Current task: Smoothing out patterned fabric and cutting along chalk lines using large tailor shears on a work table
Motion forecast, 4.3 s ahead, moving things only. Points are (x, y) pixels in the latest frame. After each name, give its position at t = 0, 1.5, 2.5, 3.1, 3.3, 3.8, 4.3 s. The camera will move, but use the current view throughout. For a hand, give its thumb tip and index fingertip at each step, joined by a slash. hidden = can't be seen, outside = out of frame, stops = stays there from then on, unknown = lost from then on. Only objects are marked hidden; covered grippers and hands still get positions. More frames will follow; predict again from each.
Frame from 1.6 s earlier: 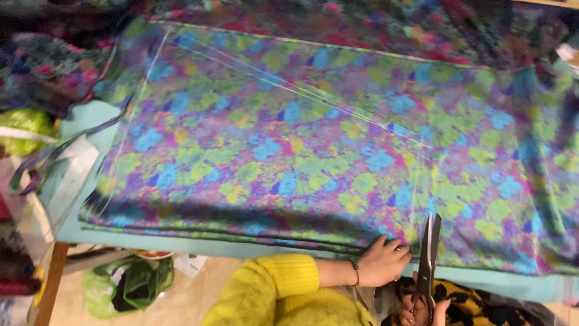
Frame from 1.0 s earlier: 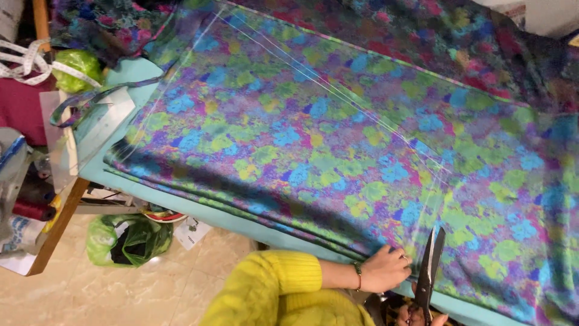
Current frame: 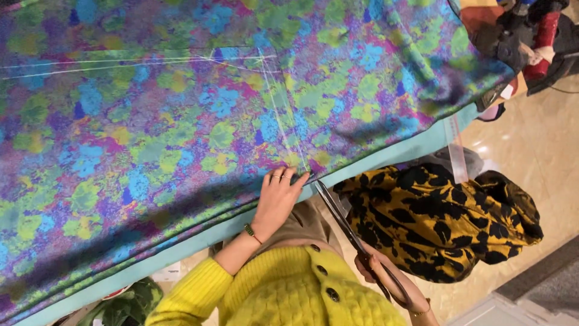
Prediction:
large dark tailor shears: (354, 240) (334, 219) (320, 186) (315, 172) (310, 162) (310, 161) (300, 137)
left hand: (297, 185)/(306, 173) (293, 187)/(305, 173) (283, 108)/(284, 85) (284, 108)/(287, 85) (284, 108)/(286, 84) (282, 99)/(284, 77) (278, 91)/(280, 66)
right hand: (368, 251)/(339, 240) (333, 224)/(318, 216) (319, 185)/(310, 200) (313, 170)/(308, 189) (306, 162)/(307, 171) (305, 156)/(303, 175) (292, 129)/(307, 142)

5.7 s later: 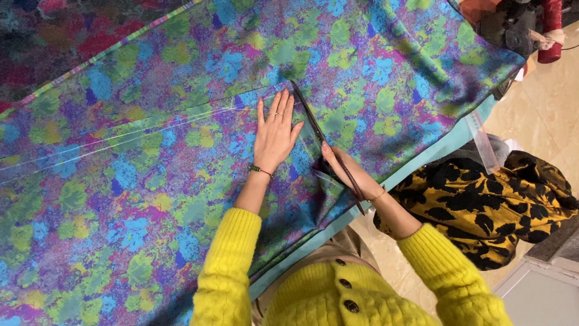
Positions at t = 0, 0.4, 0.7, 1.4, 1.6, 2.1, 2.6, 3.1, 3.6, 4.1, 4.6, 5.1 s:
large dark tailor shears: (326, 145) (324, 143) (324, 142) (330, 146) (341, 138) (353, 82) (338, 59) (333, 59) (322, 62) (313, 63) (292, 70) (279, 75)
right hand: (319, 143)/(320, 159) (319, 141)/(322, 159) (317, 140)/(320, 159) (327, 144)/(327, 152) (333, 140)/(329, 158) (358, 75)/(347, 92) (343, 57)/(329, 64) (337, 58)/(325, 65) (328, 60)/(312, 67) (312, 65)/(314, 76) (292, 69)/(289, 76) (281, 72)/(282, 74)

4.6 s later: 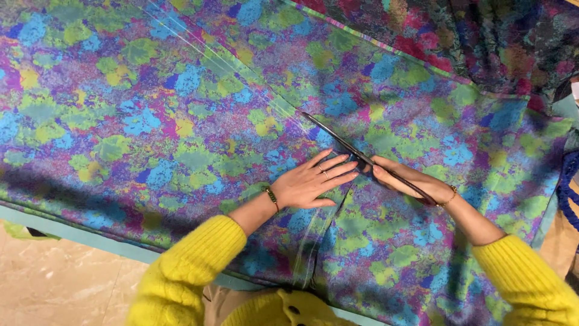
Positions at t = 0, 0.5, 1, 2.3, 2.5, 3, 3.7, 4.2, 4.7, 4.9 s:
large dark tailor shears: (369, 161) (358, 155) (349, 147) (301, 112) (290, 103) (273, 89) (260, 75) (249, 65) (242, 57) (216, 39)
left hand: (336, 204)/(356, 174) (337, 206)/(356, 174) (337, 208)/(355, 175) (332, 218)/(349, 184) (330, 218)/(347, 183) (327, 210)/(338, 193) (174, 47)/(167, 14) (168, 43)/(162, 10) (166, 42)/(158, 7) (164, 40)/(151, 1)
right hand: (371, 163)/(362, 160) (362, 159)/(360, 154) (345, 149)/(345, 159) (295, 107)/(308, 117) (282, 100)/(299, 108) (262, 84)/(287, 93) (252, 69)/(268, 81) (241, 58)/(254, 70) (228, 52)/(247, 63) (199, 33)/(233, 46)

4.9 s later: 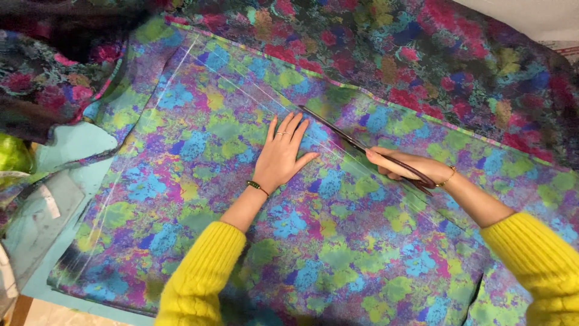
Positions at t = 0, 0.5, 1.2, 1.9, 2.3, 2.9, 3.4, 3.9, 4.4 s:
large dark tailor shears: (366, 151) (363, 148) (344, 131) (322, 117) (317, 113) (293, 97) (279, 87) (276, 84) (261, 76)
left hand: (319, 153)/(309, 121) (296, 126)/(282, 100) (263, 98)/(251, 77) (262, 97)/(244, 74) unknown
right hand: (367, 154)/(370, 150) (364, 150)/(364, 152) (342, 131)/(341, 142) (315, 116)/(319, 128) (310, 114)/(317, 117) (287, 94)/(296, 107) (268, 85)/(284, 101) (259, 79)/(280, 87) (242, 69)/(264, 81)

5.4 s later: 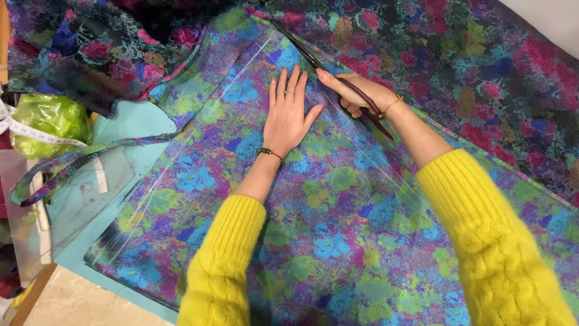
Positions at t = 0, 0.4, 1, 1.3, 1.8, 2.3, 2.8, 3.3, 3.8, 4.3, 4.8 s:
large dark tailor shears: (329, 77) (327, 74) (335, 77) (328, 71) (330, 74) (376, 124) (478, 316) outside outside outside outside
left hand: (324, 104)/(307, 72) (323, 101)/(305, 70) (284, 54)/(275, 42) (285, 55)/(276, 41) (285, 55)/(277, 43) (284, 58)/(277, 44) (375, 224)/(369, 194) outside outside outside outside
right hand: (316, 71)/(326, 85) (317, 65)/(320, 77) (327, 76)/(354, 89) (318, 70)/(338, 85) (317, 72)/(343, 89) (378, 134)/(371, 148) outside/(454, 317) outside outside outside outside

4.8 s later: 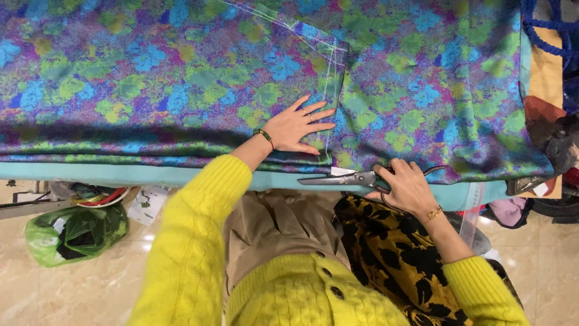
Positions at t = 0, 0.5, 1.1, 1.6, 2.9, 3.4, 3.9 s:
large dark tailor shears: (366, 179) (365, 180) (342, 177) (330, 177) (311, 180) (303, 178) (292, 173)
right hand: (370, 197)/(376, 168) (370, 196)/(374, 171) (344, 196)/(350, 169) (331, 196)/(336, 168) (313, 201)/(326, 170) (307, 199)/(314, 162) (296, 192)/(301, 162)

